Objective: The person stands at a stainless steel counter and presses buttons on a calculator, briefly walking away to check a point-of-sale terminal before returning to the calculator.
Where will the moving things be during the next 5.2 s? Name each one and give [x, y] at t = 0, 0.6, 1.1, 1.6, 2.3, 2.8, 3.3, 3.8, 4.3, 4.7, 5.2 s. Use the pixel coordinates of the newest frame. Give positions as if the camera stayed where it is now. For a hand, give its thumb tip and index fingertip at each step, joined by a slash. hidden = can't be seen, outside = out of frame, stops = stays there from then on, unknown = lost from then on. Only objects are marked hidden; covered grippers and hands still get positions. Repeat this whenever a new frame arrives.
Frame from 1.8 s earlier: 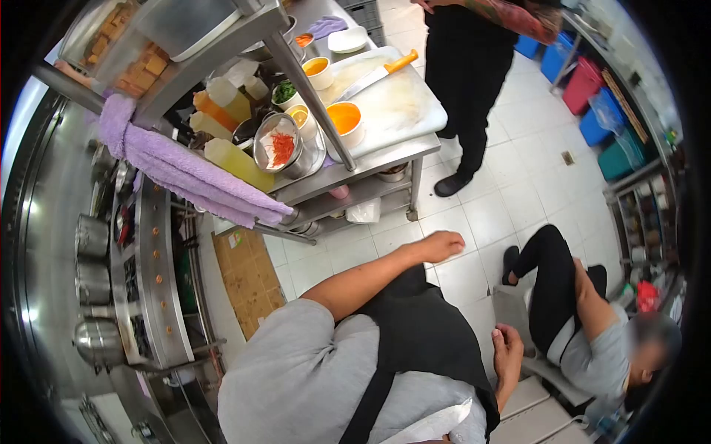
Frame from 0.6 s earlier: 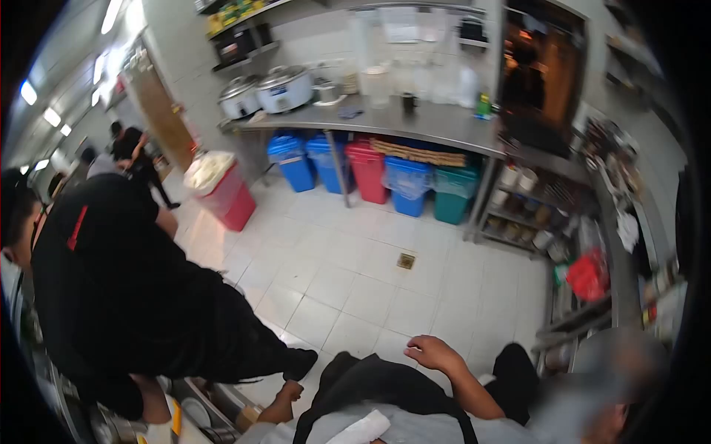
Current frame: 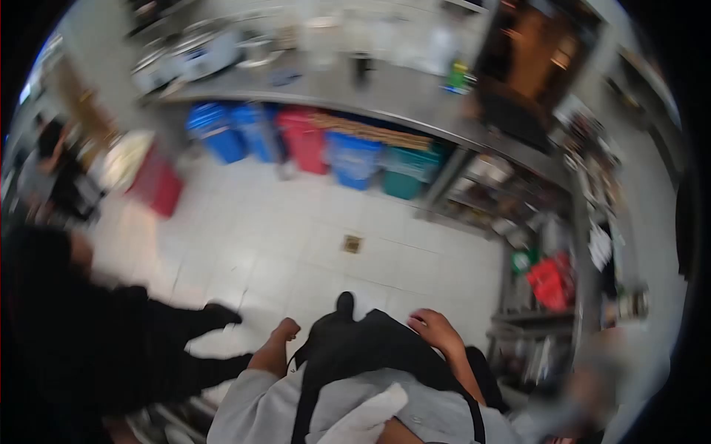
black desktop calculator: [472, 107] [472, 107] [484, 122] [451, 117] [420, 106] [424, 104] [418, 101] [411, 102] [408, 105] stops
left hand: [292, 339]/[292, 334] [322, 276]/[320, 273] [379, 229]/[375, 235] [370, 236]/[370, 243] [381, 123]/[381, 125] [416, 106]/[410, 100] [412, 92]/[403, 89] [408, 104]/[400, 96] [399, 110]/[396, 99] [402, 112]/[399, 105] [412, 115]/[405, 105]
right hand: [410, 321]/[412, 318] [434, 226]/[434, 231] [487, 137]/[488, 135] [456, 116]/[456, 111] [432, 110]/[431, 104] [428, 103]/[428, 101] [432, 116]/[428, 109] [426, 124]/[419, 111] [422, 115]/[419, 104] stops

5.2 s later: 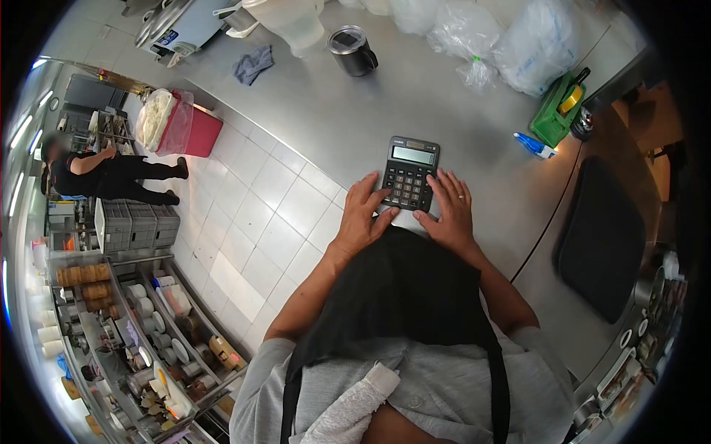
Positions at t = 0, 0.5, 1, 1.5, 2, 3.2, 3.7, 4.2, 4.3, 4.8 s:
left hand: [393, 210]/[388, 188] [405, 210]/[400, 185] [406, 210]/[399, 180] [401, 208]/[393, 180] [405, 217]/[402, 188] [409, 209]/[407, 190] [390, 188]/[382, 170] [375, 198]/[380, 186] [381, 201]/[382, 188] [389, 202]/[384, 182]
right hand: [419, 213]/[431, 176] [420, 212]/[437, 176] [421, 212]/[435, 178] [421, 211]/[435, 178] [418, 221]/[419, 192] [416, 215]/[421, 200] [419, 213]/[423, 184] [420, 209]/[428, 182] [420, 209]/[429, 184] [421, 209]/[434, 184]

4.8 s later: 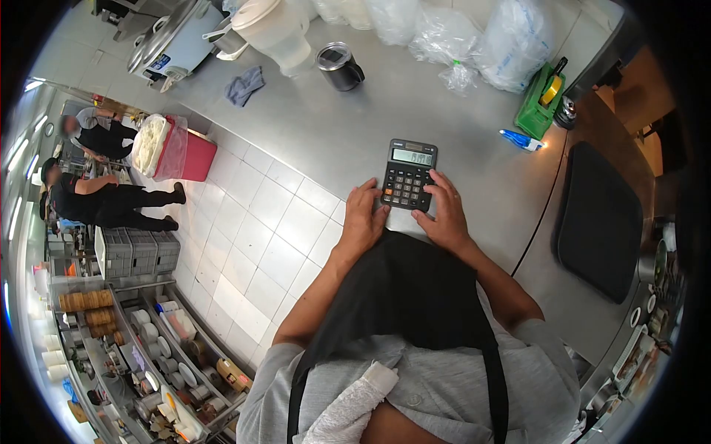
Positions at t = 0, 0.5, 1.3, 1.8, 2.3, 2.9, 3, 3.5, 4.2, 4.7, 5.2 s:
left hand: [386, 208]/[379, 190] [391, 206]/[379, 181] [392, 209]/[383, 186] [399, 207]/[387, 178] [396, 210]/[384, 184] [416, 207]/[408, 179] [416, 210]/[410, 182] [429, 211]/[427, 184] [415, 219]/[410, 194] [393, 199]/[393, 186] [361, 183]/[364, 173]
right hand: [417, 212]/[427, 187] [423, 207]/[434, 181] [427, 204]/[435, 180] [440, 195]/[441, 176] stops

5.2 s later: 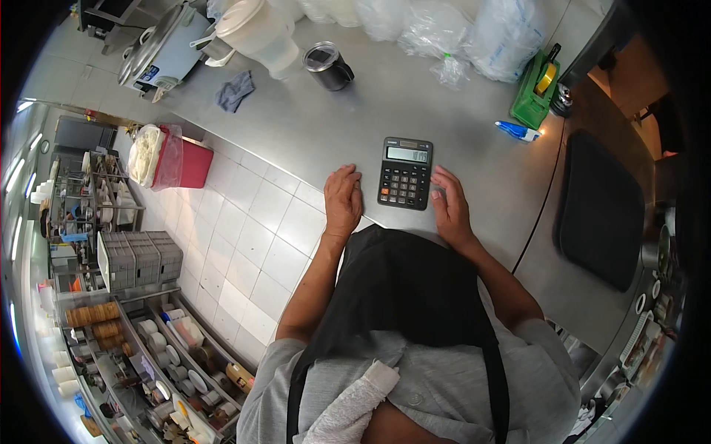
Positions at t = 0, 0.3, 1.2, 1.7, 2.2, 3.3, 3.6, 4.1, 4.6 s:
left hand: [356, 184]/[359, 174] [356, 184]/[359, 174] [356, 184]/[359, 174] [357, 184]/[359, 175] [357, 184]/[359, 175] [368, 194]/[372, 185] [373, 194]/[378, 185] [379, 198]/[386, 189] [381, 197]/[390, 187]

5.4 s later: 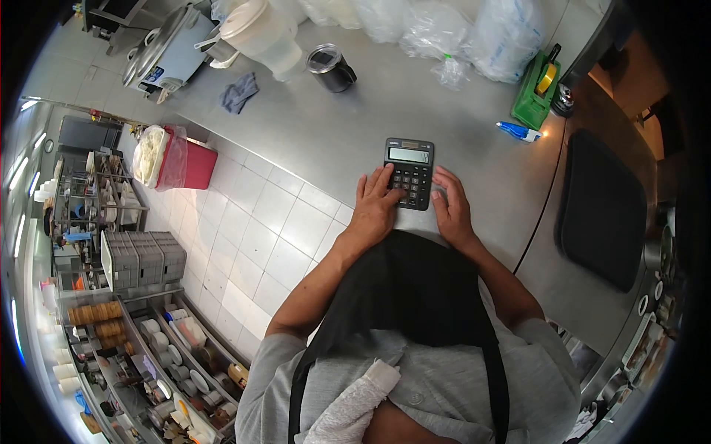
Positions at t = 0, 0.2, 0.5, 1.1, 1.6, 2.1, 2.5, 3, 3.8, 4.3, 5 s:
left hand: [389, 202]/[403, 191] [384, 196]/[397, 184] [391, 196]/[402, 186] [393, 190]/[409, 177] [387, 205]/[404, 192] [382, 198]/[398, 187] [347, 175]/[349, 162] [362, 179]/[366, 167] [370, 189]/[380, 176] [376, 204]/[391, 190] [382, 200]/[397, 187]

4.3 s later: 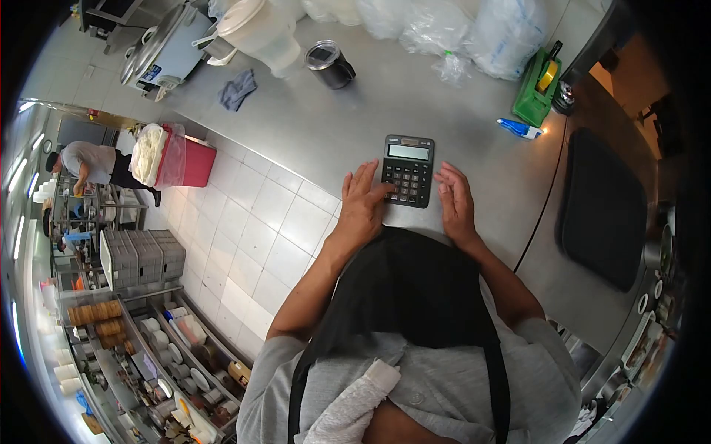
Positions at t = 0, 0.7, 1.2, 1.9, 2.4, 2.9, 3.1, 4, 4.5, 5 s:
black desktop calculator: [407, 171] [407, 171] [407, 171] [407, 171] [406, 174] [385, 199] [376, 244] [396, 391] outside outside
left hand: [376, 201]/[391, 188] [382, 197]/[397, 184] [389, 203]/[405, 193] [342, 177]/[348, 169] [357, 209]/[358, 208] [365, 241]/[371, 230] [358, 286]/[367, 273] [409, 431]/[400, 410] outside outside
right hand: [443, 186]/[442, 171] [443, 185]/[440, 171] [441, 186]/[441, 171] [442, 186]/[440, 172] [421, 147]/[419, 136] [391, 164]/[392, 162] [369, 211]/[369, 207] [369, 395]/[362, 391] [357, 312]/[351, 303] [362, 306]/[359, 303]

